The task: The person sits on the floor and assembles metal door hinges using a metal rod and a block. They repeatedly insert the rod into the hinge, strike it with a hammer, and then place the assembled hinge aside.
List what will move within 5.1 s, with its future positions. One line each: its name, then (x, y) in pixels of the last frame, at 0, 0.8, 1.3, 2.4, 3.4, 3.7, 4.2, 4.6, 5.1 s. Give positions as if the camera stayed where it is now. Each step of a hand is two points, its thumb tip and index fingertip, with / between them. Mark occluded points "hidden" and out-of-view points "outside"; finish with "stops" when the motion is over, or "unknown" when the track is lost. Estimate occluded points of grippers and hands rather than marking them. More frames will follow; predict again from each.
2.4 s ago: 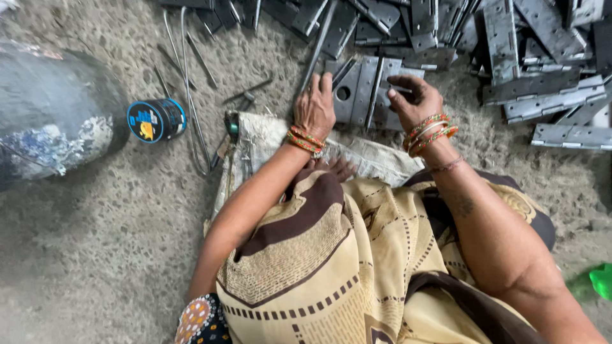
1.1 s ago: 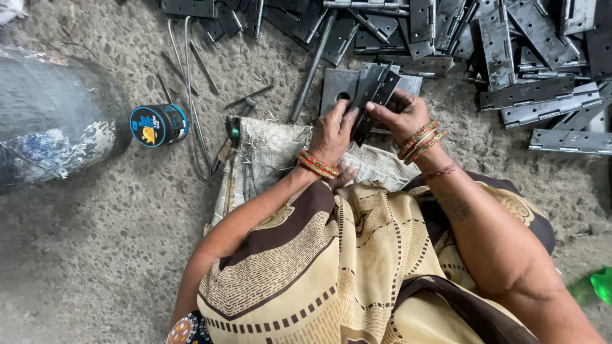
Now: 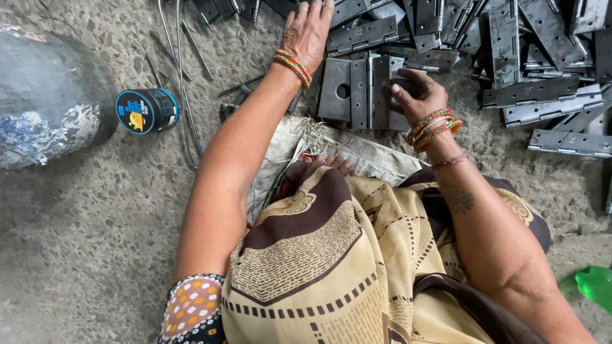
shiny steel door hinge: (395, 81) (386, 98) (381, 107) (379, 100) (416, 86) (416, 86) (409, 84) stops
steel door hinge: (370, 93) (369, 105) (377, 106) (377, 103) (387, 128) (387, 128) (380, 108) (378, 103) (378, 103)
bunch of steel door hinges: hidden (296, 12) (356, 86) (353, 75) (378, 98) (373, 95) (326, 80) (315, 55) (336, 89)
left hand: (319, 25)/outside (315, 9)/outside (329, 103)/(335, 83) (340, 106)/(334, 85) (359, 113)/(353, 112) (356, 111)/(353, 105) (326, 100)/(322, 101) (321, 95)/(320, 91) (326, 106)/(316, 108)
right hand: (395, 89)/(399, 74) (361, 129)/(374, 70) (371, 135)/(388, 78) (368, 110)/(393, 76) (381, 108)/(380, 101) (377, 99)/(373, 93) (386, 97)/(392, 84) (381, 104)/(387, 89) (385, 104)/(390, 88)

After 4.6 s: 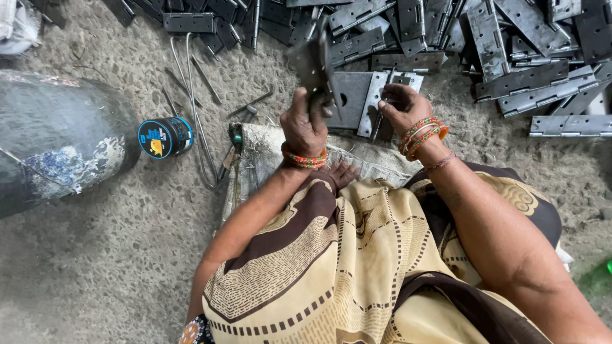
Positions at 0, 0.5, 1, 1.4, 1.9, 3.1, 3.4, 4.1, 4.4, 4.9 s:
thick steel rod: (319, 29) (319, 29) (319, 29) (319, 29) (319, 29) (402, 182) (415, 121) (393, 121) (326, 64) (290, 67)
shiny steel door hinge: (406, 81) (408, 84) (404, 112) (407, 88) (369, 93) (359, 93) stops
steel door hinge: (379, 105) (379, 106) (392, 107) (384, 90) (350, 88) (341, 96) stops
bunch of steel door hinges: (316, 65) (340, 96) (432, 79) (476, 81) (463, 83) (397, 99) (397, 99) (397, 99) (395, 102) (377, 95)
left hand: (321, 100)/(321, 97) (330, 111)/(320, 114) (386, 115)/(377, 101) (402, 145)/(419, 113) (373, 110)/(376, 80) (369, 139)/(367, 131) (375, 144)/(362, 146) (366, 142)/(354, 143) (318, 96)/(316, 110) (307, 95)/(298, 88)
right hand: (382, 106)/(388, 91) (387, 105)/(391, 90) (430, 79)/(429, 75) (473, 79)/(480, 73) (453, 87)/(462, 73) (461, 83)/(470, 73) (452, 86)/(463, 76) (419, 104)/(435, 84) (402, 119)/(420, 101) (386, 103)/(387, 97)

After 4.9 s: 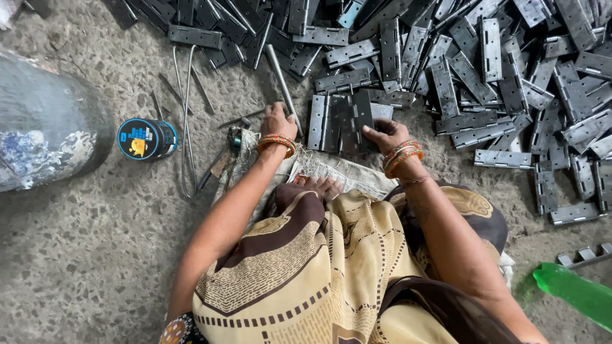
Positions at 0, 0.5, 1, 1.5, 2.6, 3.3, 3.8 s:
thick steel rod: (283, 88) (274, 87) (274, 87) (274, 87) (274, 87) (275, 92) (149, 65)
bunch of steel door hinges: (356, 122) (346, 122) (342, 124) (381, 126) (358, 122) (354, 126) (351, 117)
left hand: (292, 117)/(284, 110) (317, 126)/(298, 108) (328, 131)/(310, 108) (367, 144)/(364, 118) (338, 125)/(341, 103) (280, 108)/(276, 106) (175, 101)/(178, 50)
right hand: (365, 128)/(365, 124) (345, 130)/(349, 122) (370, 132)/(385, 123) (371, 128)/(392, 129) (347, 132)/(352, 112) (348, 130)/(353, 116) (348, 122)/(356, 110)

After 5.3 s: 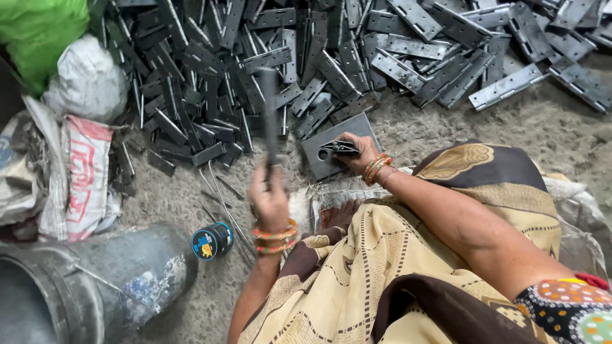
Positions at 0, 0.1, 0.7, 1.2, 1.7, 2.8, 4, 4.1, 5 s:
thick steel rod: (270, 124) (114, 174) (293, 131) (343, 164) (110, 282) (330, 151) (323, 151) (324, 155) (245, 168)
bunch of steel door hinges: (340, 149) (339, 143) (339, 148) (328, 148) (335, 149) (338, 149) (339, 150) (343, 144) (353, 160)
left hand: (278, 166)/(283, 156) (192, 204)/(200, 177) (294, 170)/(297, 163) (332, 185)/(326, 173) (174, 263)/(184, 226) (324, 186)/(322, 179) (319, 181)/(312, 172) (325, 184)/(319, 180) (333, 176)/(331, 173)
right hand: (334, 154)/(336, 144) (335, 152)/(337, 142) (334, 152)/(336, 142) (328, 158)/(330, 146) (332, 155)/(333, 144) (335, 157)/(331, 147) (336, 155)/(333, 143) (337, 154)/(336, 141) (348, 158)/(355, 152)

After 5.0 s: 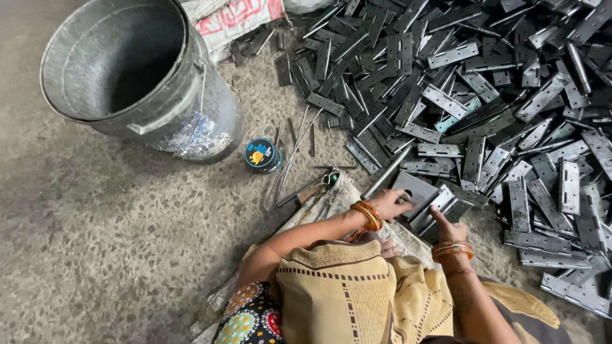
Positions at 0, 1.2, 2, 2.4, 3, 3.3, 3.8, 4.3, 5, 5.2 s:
thick steel rod: (386, 173) (386, 173) (386, 173) (386, 173) (386, 173) (376, 151) (379, 152) (392, 123) (433, 33) (415, 40)
bunch of steel door hinges: (436, 212) (204, 65) hidden hidden hidden hidden hidden hidden hidden hidden
dark steel door hinge: (368, 152) (368, 152) (341, 130) (347, 155) (433, 178) (453, 179) (444, 178) stops
left hand: (416, 207)/(407, 203) (196, 38)/(204, 44) (360, 137)/(365, 133) (344, 153)/(348, 137) (416, 153)/(418, 149) (372, 171)/(368, 156) (368, 166)/(363, 164) (385, 44)/(371, 12) (411, 94)/(414, 94) (372, 42)/(364, 18)
right hand: (434, 207)/(437, 208) (404, 199)/(404, 184) (423, 202)/(423, 194) (416, 197)/(416, 190) (419, 188)/(423, 182) (440, 182)/(443, 180) (430, 180)/(439, 167) stops

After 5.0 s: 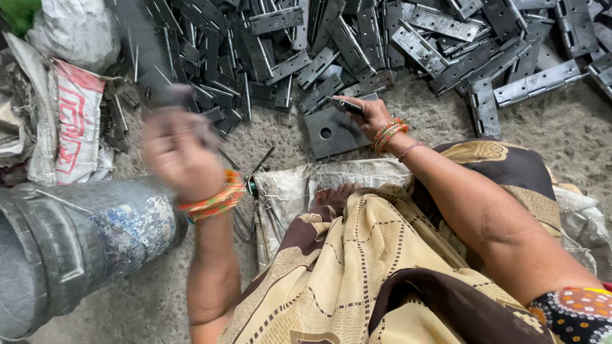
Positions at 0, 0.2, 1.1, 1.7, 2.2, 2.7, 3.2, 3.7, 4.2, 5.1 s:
thick steel rod: (143, 53) (125, 88) (27, 278) (260, 81) (310, 109) (259, 134) (260, 139) (249, 145) stops
dark steel door hinge: (348, 106) (347, 107) (346, 106) (342, 109) (341, 110) (351, 110) (323, 133) (331, 135) (2, 228) hidden
left hand: (193, 122)/(200, 115) outside (81, 264)/(112, 214) (264, 132)/(269, 125) (309, 142)/(305, 136) (281, 143)/(281, 148) (308, 139)/(314, 143) (321, 143)/(325, 139) (56, 220)/(69, 198) (280, 111)/(269, 108)
right hand: (348, 115)/(337, 98) (348, 115)/(337, 98) (347, 113)/(338, 97) (344, 114)/(334, 101) (347, 114)/(338, 100) (357, 104)/(358, 102) (331, 126)/(330, 123) (343, 128)/(343, 126) (361, 119)/(360, 109) (353, 110)/(356, 101)

